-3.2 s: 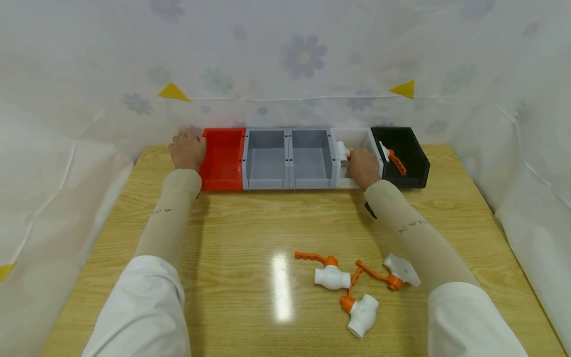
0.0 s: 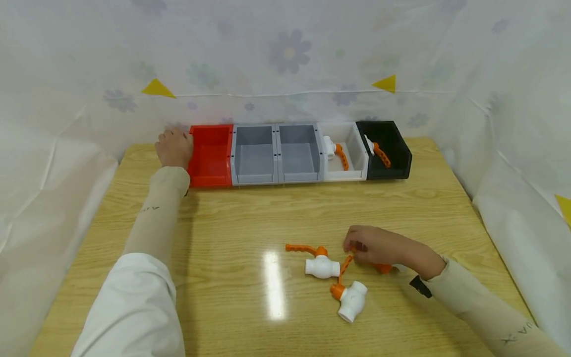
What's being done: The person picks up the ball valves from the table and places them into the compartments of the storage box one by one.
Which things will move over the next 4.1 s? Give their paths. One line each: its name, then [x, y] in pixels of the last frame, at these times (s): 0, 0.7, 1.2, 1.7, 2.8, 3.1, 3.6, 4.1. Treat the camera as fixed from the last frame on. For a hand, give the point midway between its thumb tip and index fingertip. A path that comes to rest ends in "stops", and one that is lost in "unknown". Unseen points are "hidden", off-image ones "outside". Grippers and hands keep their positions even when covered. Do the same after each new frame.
white ball valve with orange handle: [385, 266] [394, 259] [362, 231] [356, 192] [304, 217] [304, 214] [309, 201] [303, 197]
right hand: [353, 253] [365, 238] [374, 230] [382, 194] [336, 226] [326, 236] [323, 223] [322, 198]

